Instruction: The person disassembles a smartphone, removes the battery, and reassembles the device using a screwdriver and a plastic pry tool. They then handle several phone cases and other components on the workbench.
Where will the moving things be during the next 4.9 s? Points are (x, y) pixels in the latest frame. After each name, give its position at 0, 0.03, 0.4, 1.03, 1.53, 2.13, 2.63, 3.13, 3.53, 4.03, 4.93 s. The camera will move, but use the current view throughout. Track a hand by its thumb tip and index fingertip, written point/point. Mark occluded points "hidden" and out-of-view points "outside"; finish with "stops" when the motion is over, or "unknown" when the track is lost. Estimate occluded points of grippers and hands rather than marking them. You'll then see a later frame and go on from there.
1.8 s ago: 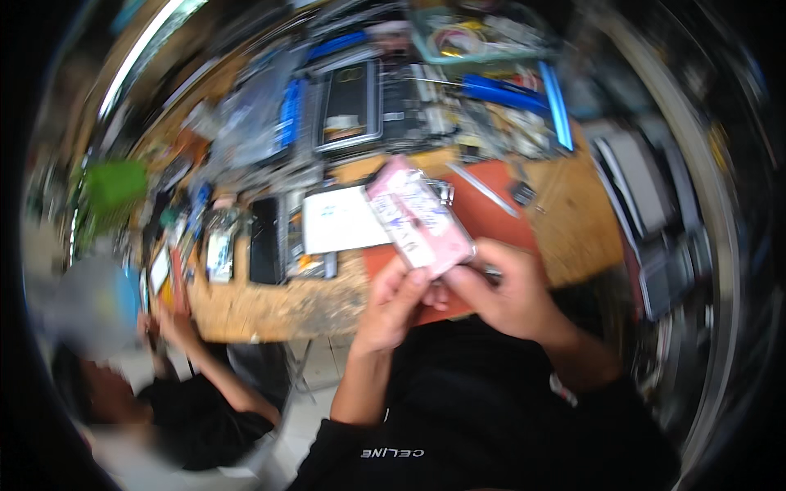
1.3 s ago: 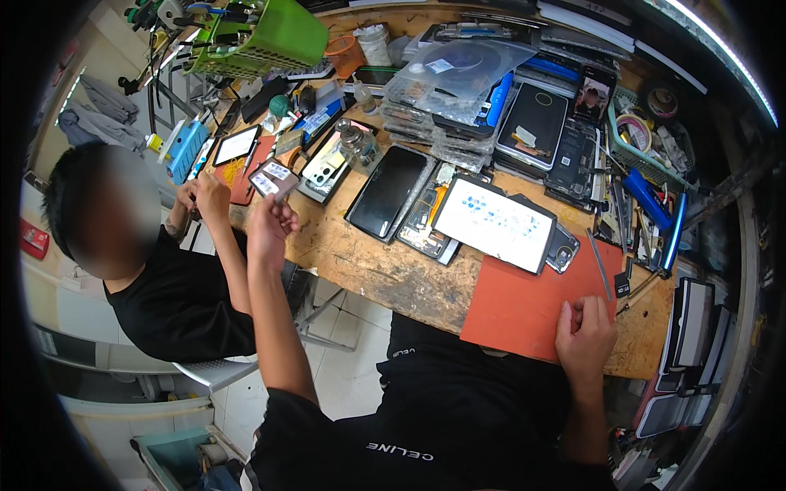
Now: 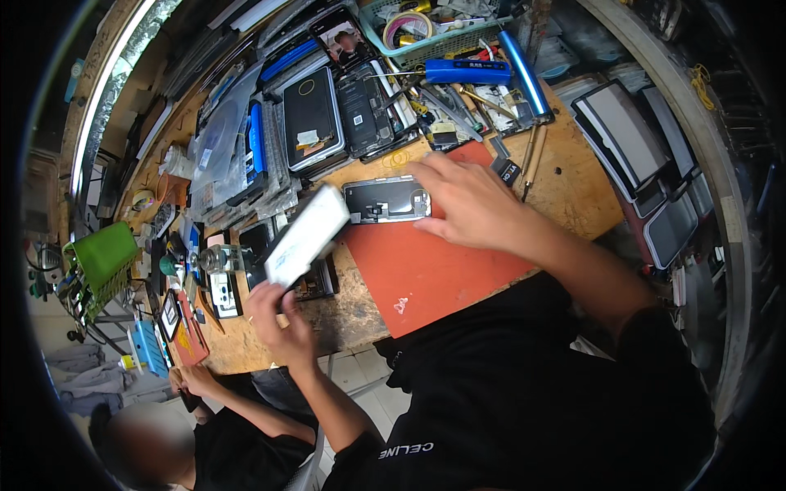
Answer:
white panel with black border and blue marks: (303, 237) (289, 242) (246, 313) (283, 259) (282, 260) (279, 260) (282, 266) stops
black phone screen assembly: (386, 200) (385, 200) (388, 183) (437, 178) hidden hidden hidden hidden hidden hidden hidden
small silver screwdriver: hidden hidden hidden (508, 253) (659, 30) hidden hidden hidden (573, 109) hidden hidden
stack of black and grey screen panels: (620, 135) (620, 135) (620, 135) (620, 135) (620, 135) (620, 135) (620, 135) (620, 135) (621, 148) (638, 161) (633, 163)
left hand: (291, 289)/(282, 287) (284, 298)/(275, 296) (255, 355)/(249, 354) (289, 305)/(279, 303) (290, 301)/(281, 298) (296, 302)/(282, 302) (288, 309)/(282, 305) (283, 314)/(273, 310) (284, 311)/(274, 311) (277, 320)/(270, 322) (304, 315)/(302, 315)
right hand: (426, 211)/(429, 186) (424, 213)/(425, 187) (427, 186)/(430, 174) (472, 167)/(475, 183) unknown

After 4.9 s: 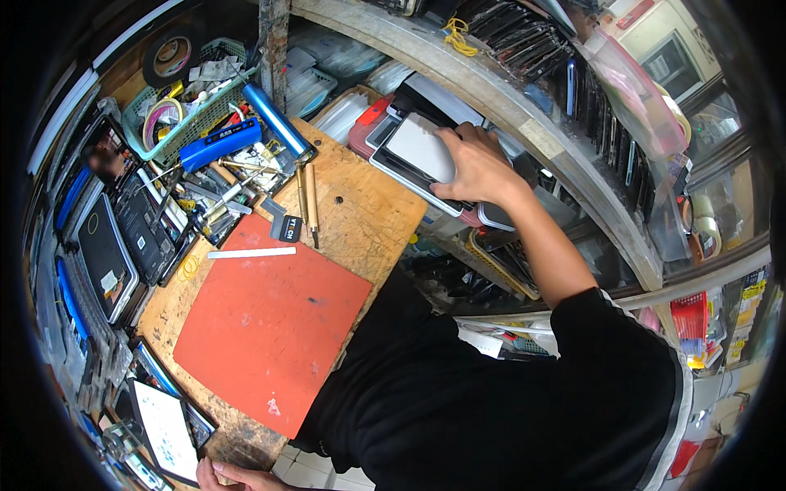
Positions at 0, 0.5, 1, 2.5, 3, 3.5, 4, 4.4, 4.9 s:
stack of black and grey screen panels: (419, 150) (432, 114) (440, 111) (430, 110) (416, 101) (414, 111) (424, 115) (429, 106) (416, 112)
white-rimmed tray with black foam: hidden (421, 169) (421, 169) hidden hidden hidden hidden hidden (341, 98)
left hand: (212, 462)/(212, 461) (212, 457)/(213, 459) (219, 459)/(214, 460) (236, 443)/(233, 435) (259, 422)/(250, 411) (368, 102)/(370, 108) (376, 93)/(376, 96) (373, 84)/(370, 85) (287, 88)/(281, 87)
right hand: (440, 190)/(442, 130) (442, 158)/(445, 97) (471, 128)/(488, 104) (441, 160)/(454, 118) (426, 132)/(441, 89) (424, 133)/(444, 107) (431, 126)/(441, 112) (434, 126)/(440, 124) (429, 135)/(438, 100)

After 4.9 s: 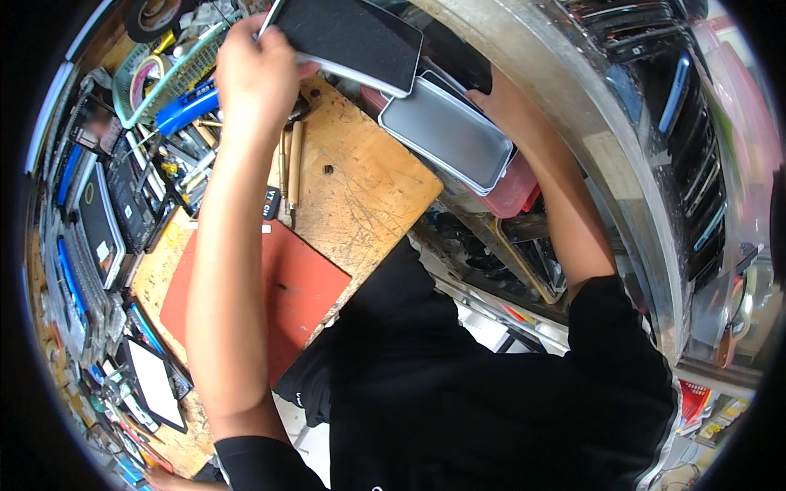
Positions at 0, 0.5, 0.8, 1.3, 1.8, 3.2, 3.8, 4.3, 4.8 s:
stack of black and grey screen panels: (458, 59) (458, 54) (462, 57) hidden hidden hidden (444, 38) (443, 42) hidden
white-rimmed tray with black foam: (344, 39) (273, 141) (242, 267) (228, 307) (228, 307) (255, 272) (433, 112) stops
white plastic tray: (445, 135) (445, 135) (445, 135) (445, 135) (405, 89) (190, 368) (199, 342) (222, 335) (173, 340)
left hand: (278, 29)/(277, 25) (184, 171)/(197, 151) (163, 279)/(167, 259) (269, 218)/(269, 190) (355, 157)/(386, 136) (218, 417)/(212, 401) (221, 397)/(217, 383) (207, 357)/(199, 332) (409, 2)/outside

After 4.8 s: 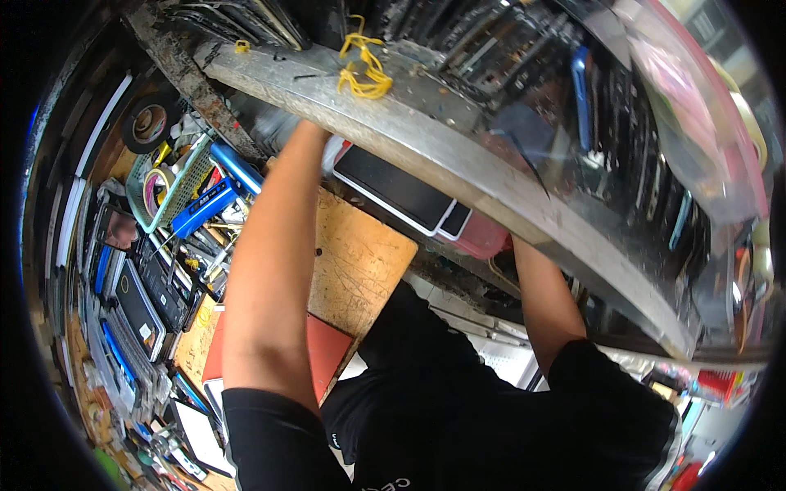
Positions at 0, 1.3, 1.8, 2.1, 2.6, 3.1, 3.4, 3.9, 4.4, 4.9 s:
white plastic tray: (215, 399) (279, 392) (604, 406) (520, 398) hidden hidden hidden hidden hidden hidden
white perforated folding chair: hidden hidden (560, 439) (560, 439) (552, 397) (576, 386) (570, 390) (580, 377) (580, 377) hidden
left hand: (361, 73)/(355, 68) (313, 422)/(309, 417) (385, 361)/(371, 349) (402, 328)/(405, 321) (366, 358)/(368, 357) (409, 392)/(419, 382) (411, 384)/(414, 380) (397, 364)/(390, 359) (340, 435)/(336, 427) (313, 417)/(303, 414)
right hand: (512, 154)/(523, 142) (326, 428)/(280, 390) (594, 386)/(610, 367) (512, 365)/(524, 343) (480, 376)/(517, 358) (501, 344)/(503, 330) (489, 311)/(488, 296) (479, 301)/(477, 289) (367, 187)/(364, 181) (364, 143)/(356, 134)

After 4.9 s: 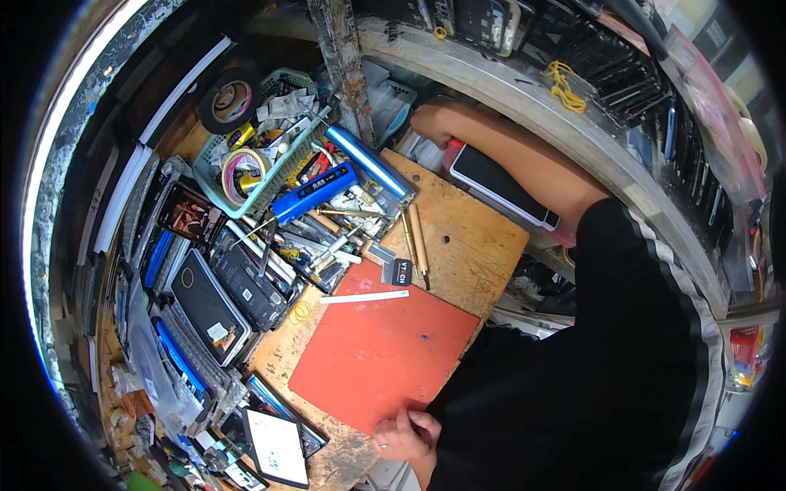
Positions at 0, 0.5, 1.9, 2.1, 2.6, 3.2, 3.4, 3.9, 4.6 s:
stack of phone back covers in white sleeves: hidden hidden (435, 139) (393, 302) (261, 332) (268, 350) (265, 357) (260, 359) (261, 352)
rose gold iPhone back glass: hidden hidden hidden hidden hidden hidden hidden (274, 354) (321, 367)
left hand: (410, 412)/(399, 410) (415, 407)/(409, 405) (393, 420)/(394, 419) (343, 415)/(370, 368) (279, 338)/(266, 307) (278, 353)/(255, 326) (274, 354)/(255, 325) (269, 366)/(249, 321) (279, 347)/(255, 325)
right hand: (444, 147)/(434, 138) (439, 153)/(424, 145) (454, 149)/(452, 136) (432, 312)/(432, 310) (281, 324)/(268, 298) (297, 316)/(290, 309) (293, 292)/(285, 290) (288, 272)/(272, 261) (315, 331)/(290, 329)

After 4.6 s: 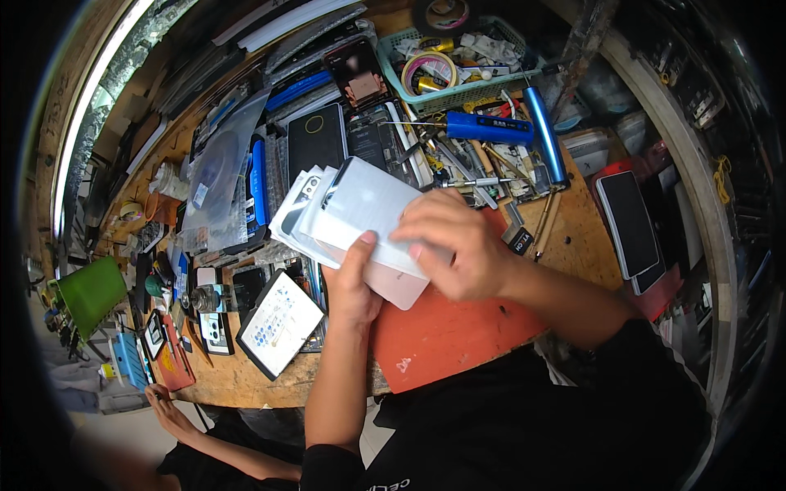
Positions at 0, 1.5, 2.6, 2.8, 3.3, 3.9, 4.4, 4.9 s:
stack of phone back covers in white sleeves: (350, 227) (371, 236) (339, 233) (334, 229) (332, 234) (349, 237) (350, 232) (340, 222)
small bunch of white sleeves: hidden (421, 238) (430, 191) (438, 194) (455, 201) (451, 185) stops
rose gold iPhone back glass: (391, 277) (395, 294) (371, 255) (373, 251) (377, 233) (396, 201) (398, 209) (421, 200)
grey phone back cover in translucent sleeve: hidden hidden (328, 208) (322, 206) (323, 222) (342, 225) (354, 189) (360, 213)
left hand: (370, 233)/(352, 203) (392, 240)/(377, 206) (354, 242)/(357, 205) (361, 248)/(360, 206) (362, 232)/(346, 205) (371, 234)/(355, 202) (373, 232)/(360, 204) (353, 227)/(337, 204)
right hand: (423, 239)/(406, 221) (408, 208)/(399, 187) (437, 163)/(427, 151) (440, 155)/(435, 147) (438, 168)/(446, 146) (420, 197)/(415, 194) (412, 220)/(403, 207) (436, 183)/(432, 167)

